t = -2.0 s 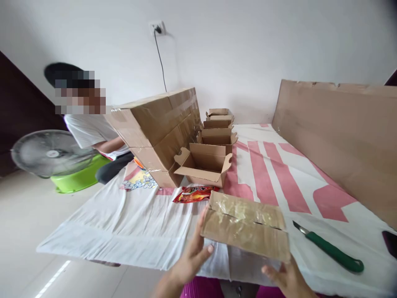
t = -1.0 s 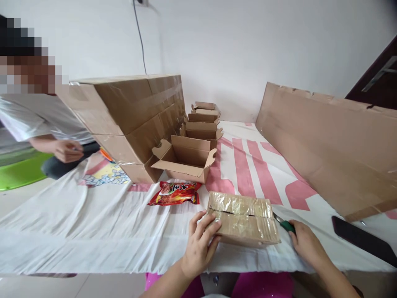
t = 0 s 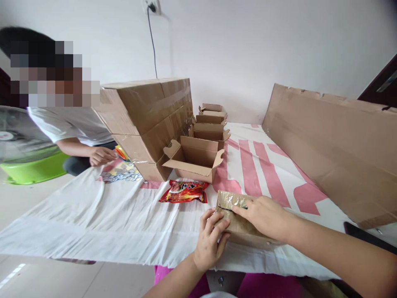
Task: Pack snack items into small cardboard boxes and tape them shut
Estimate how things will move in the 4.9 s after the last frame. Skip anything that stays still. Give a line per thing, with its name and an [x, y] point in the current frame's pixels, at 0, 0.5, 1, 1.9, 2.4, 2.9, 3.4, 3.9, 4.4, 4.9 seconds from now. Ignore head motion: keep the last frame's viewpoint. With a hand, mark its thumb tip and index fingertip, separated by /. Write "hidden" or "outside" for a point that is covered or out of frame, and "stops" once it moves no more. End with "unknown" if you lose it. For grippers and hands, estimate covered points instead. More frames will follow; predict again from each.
small taped cardboard box: [243, 220] [250, 218] [250, 219] [252, 232] [259, 225] [259, 224] [253, 224] [252, 227] [249, 227] [247, 225]
green utility knife: [234, 210] [278, 214] [270, 212] [292, 226] [295, 228] [298, 231] [303, 235] stops
left hand: [224, 230]/[228, 223] [223, 229]/[228, 222] [223, 230]/[228, 222] [221, 238]/[222, 232] [206, 224]/[209, 220] [213, 216]/[216, 206] [208, 212]/[209, 203] [200, 213]/[199, 216] [233, 252]/[239, 249] [231, 247]/[239, 246]
right hand: [248, 212]/[234, 208] [297, 218]/[267, 211] [276, 216]/[257, 212] [292, 228]/[283, 218] [279, 244]/[277, 234] [279, 244]/[279, 235] [276, 243]/[277, 234] [278, 246]/[280, 228] [276, 255]/[276, 259] [367, 262]/[377, 278]

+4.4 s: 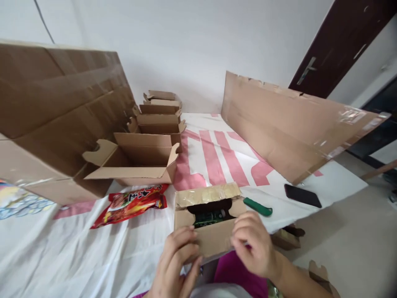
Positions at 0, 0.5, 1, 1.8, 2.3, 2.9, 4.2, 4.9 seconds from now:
small taped cardboard box: [210, 221] [209, 219] [213, 220] [213, 219] [215, 217] [218, 220] [215, 214] [136, 239]
green and white drink carton: [210, 219] [210, 219] [210, 219] [210, 219] [210, 219] [210, 219] [206, 218] [239, 199]
left hand: [196, 254]/[200, 249] [194, 248]/[202, 243] [196, 241]/[204, 225] [180, 224]/[174, 217] [183, 220]/[182, 190] [181, 229]/[173, 200] [195, 245]/[192, 221] [83, 277]/[63, 289]
right hand: [237, 237]/[236, 241] [298, 209]/[303, 217] [265, 204]/[263, 198] [234, 202]/[233, 189] [236, 204]/[233, 183] [247, 191]/[253, 179] [221, 218]/[214, 215] [251, 194]/[243, 186]

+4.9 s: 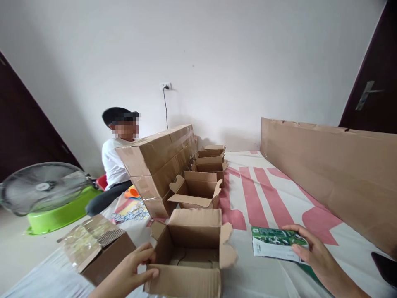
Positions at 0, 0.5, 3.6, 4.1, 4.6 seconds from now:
small taped cardboard box: [189, 255] [189, 255] [202, 194] [197, 189] [196, 190]
green and white drink carton: [278, 243] [270, 226] hidden hidden [257, 260]
left hand: [162, 268]/[152, 273] [229, 244]/[228, 208] [213, 217]/[218, 206] [214, 216]/[211, 205] [235, 242]/[233, 230]
right hand: [291, 240]/[283, 229] [283, 229]/[284, 217] unknown

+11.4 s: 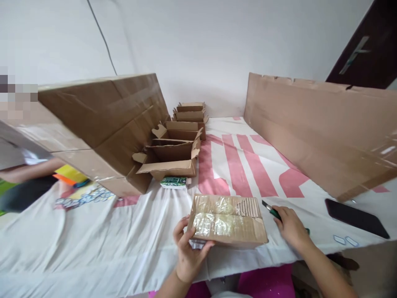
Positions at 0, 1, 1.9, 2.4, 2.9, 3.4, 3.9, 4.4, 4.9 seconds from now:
small taped cardboard box with torn corrugated patch: [227, 220] [225, 229] [228, 227] [229, 223] [231, 223] [229, 230] [229, 229] stops
green utility knife: [277, 215] hidden [236, 214] [253, 211] [271, 211] [290, 210] [274, 219] hidden hidden
left hand: [209, 238]/[194, 230] [208, 245]/[194, 232] [206, 245]/[194, 237] [205, 241]/[195, 236] [204, 238]/[185, 230] [204, 245]/[189, 231] [204, 245]/[189, 232] [198, 240]/[194, 227] [197, 221]/[194, 230]
right hand: [276, 217]/[271, 207] [214, 210]/[196, 207] [249, 218]/[227, 218] [274, 213]/[248, 216] unknown

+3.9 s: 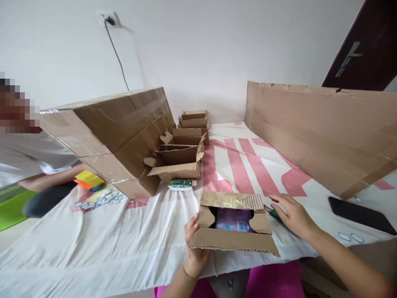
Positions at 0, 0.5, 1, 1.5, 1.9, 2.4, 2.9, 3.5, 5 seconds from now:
small taped cardboard box with torn corrugated patch: [233, 223] [233, 219] [231, 219] [225, 210] [233, 208] [235, 217] [238, 217] [236, 216] [235, 216]
green utility knife: [276, 214] hidden hidden hidden [285, 231] [285, 231] [285, 231] hidden hidden
left hand: [211, 239]/[197, 226] [205, 233]/[201, 221] [204, 215]/[201, 224] [209, 218]/[209, 222] [209, 219]/[210, 219] [204, 235]/[217, 234] [218, 229]/[223, 203] [220, 229]/[217, 198] [225, 224]/[222, 202]
right hand: [274, 206]/[268, 200] [238, 208]/[233, 203] [234, 217]/[230, 209] [237, 197]/[237, 202] [256, 173]/[256, 174] [253, 182]/[246, 179] [245, 181]/[236, 183] [234, 195]/[228, 198] [231, 192]/[230, 196]

